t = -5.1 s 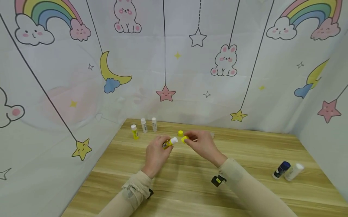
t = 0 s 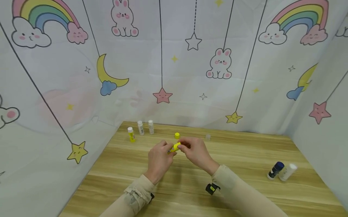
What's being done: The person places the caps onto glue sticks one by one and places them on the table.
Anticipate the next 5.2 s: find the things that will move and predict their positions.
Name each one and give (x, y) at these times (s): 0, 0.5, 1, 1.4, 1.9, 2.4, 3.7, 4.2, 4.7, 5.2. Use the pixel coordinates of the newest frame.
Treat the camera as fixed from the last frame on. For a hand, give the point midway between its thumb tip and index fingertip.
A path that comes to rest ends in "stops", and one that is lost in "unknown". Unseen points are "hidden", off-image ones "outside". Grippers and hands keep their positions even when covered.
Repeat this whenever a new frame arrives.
yellow glue stick with blue label: (173, 149) (174, 148) (177, 149) (185, 155) (194, 161) (206, 166) (234, 172) (244, 173) (249, 174) (255, 170)
yellow cap: (177, 146) (177, 146) (182, 145) (190, 149) (200, 154) (211, 159) (239, 164) (248, 166) (254, 166) (260, 162)
left hand: (173, 149) (172, 149) (177, 149) (172, 144) (166, 139) (158, 134) (143, 127) (137, 126) (134, 126) (131, 125)
right hand: (174, 144) (174, 144) (179, 144) (185, 148) (195, 153) (205, 158) (231, 164) (241, 165) (246, 166) (252, 163)

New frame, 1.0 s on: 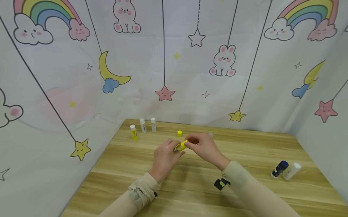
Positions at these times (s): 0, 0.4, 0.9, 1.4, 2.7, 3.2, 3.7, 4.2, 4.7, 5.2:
yellow glue stick with blue label: (180, 147) (187, 154) (197, 159) (209, 165) (238, 171) (248, 173) (253, 173) (259, 169) (264, 168) (266, 167)
yellow cap: (185, 143) (193, 148) (203, 152) (214, 157) (242, 163) (252, 165) (257, 165) (264, 161) (269, 161) (270, 160)
left hand: (180, 147) (174, 143) (168, 137) (160, 133) (146, 125) (139, 124) (136, 124) (134, 123) (133, 127) (134, 129)
right hand: (181, 142) (188, 147) (198, 152) (208, 157) (234, 162) (244, 164) (249, 165) (256, 162) (260, 161) (262, 160)

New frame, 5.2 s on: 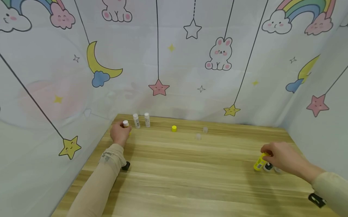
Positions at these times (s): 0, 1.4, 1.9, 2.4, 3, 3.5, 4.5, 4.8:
yellow glue stick: (126, 125) (129, 129) (130, 127) (131, 127) (133, 126) (135, 126) (134, 131) (136, 133)
left hand: (127, 126) (128, 127) (129, 127) (130, 127) (132, 126) (135, 127) (137, 131) (139, 132)
right hand: (257, 155) (257, 154) (248, 151) (235, 148) (220, 145) (206, 140) (183, 134) (181, 132)

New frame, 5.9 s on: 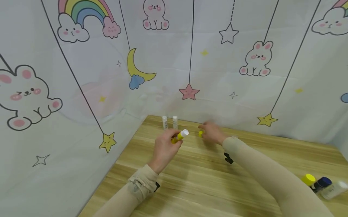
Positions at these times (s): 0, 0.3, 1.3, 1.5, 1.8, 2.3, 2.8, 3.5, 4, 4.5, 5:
yellow glue stick: (180, 136) (181, 138) (179, 138) (180, 139) (182, 138) (183, 139) (185, 139) (189, 142) (191, 143) stops
yellow cap: (201, 134) (200, 134) (203, 135) (205, 135) (207, 137) (209, 136) (209, 136) (206, 138) (204, 139) (201, 141) hidden
left hand: (179, 137) (179, 138) (178, 138) (179, 139) (181, 138) (182, 139) (183, 139) (187, 142) (188, 144) stops
right hand: (197, 131) (197, 133) (197, 135) (200, 135) (202, 137) (204, 137) (204, 137) (201, 138) (199, 140) (197, 140) unknown

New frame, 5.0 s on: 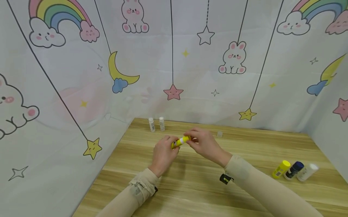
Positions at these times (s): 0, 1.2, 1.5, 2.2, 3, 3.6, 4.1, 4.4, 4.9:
yellow glue stick: (178, 143) (178, 144) (178, 144) (180, 145) (183, 145) (193, 144) (201, 152) (208, 155) (217, 158)
yellow cap: hidden (186, 141) (186, 141) (185, 143) (188, 141) (197, 141) (208, 146) (215, 149) (224, 152)
left hand: (176, 143) (177, 144) (177, 144) (178, 146) (181, 145) (185, 142) (180, 135) (178, 131) (171, 127)

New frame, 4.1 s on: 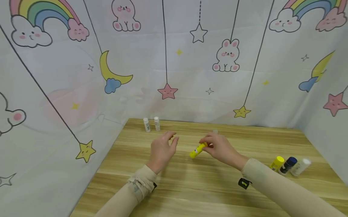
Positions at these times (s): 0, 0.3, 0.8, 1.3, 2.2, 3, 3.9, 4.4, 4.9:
yellow glue stick: (197, 151) (204, 154) (213, 156) (223, 157) (240, 161) (251, 161) (259, 162) stops
yellow cap: (204, 145) (211, 148) (220, 150) (230, 152) (248, 157) (260, 157) (266, 158) stops
left hand: (175, 135) (174, 131) (166, 127) (153, 119) (144, 119) (146, 124) stops
right hand: (197, 146) (204, 149) (213, 151) (223, 153) (240, 158) (252, 158) (258, 158) (254, 156) (235, 146)

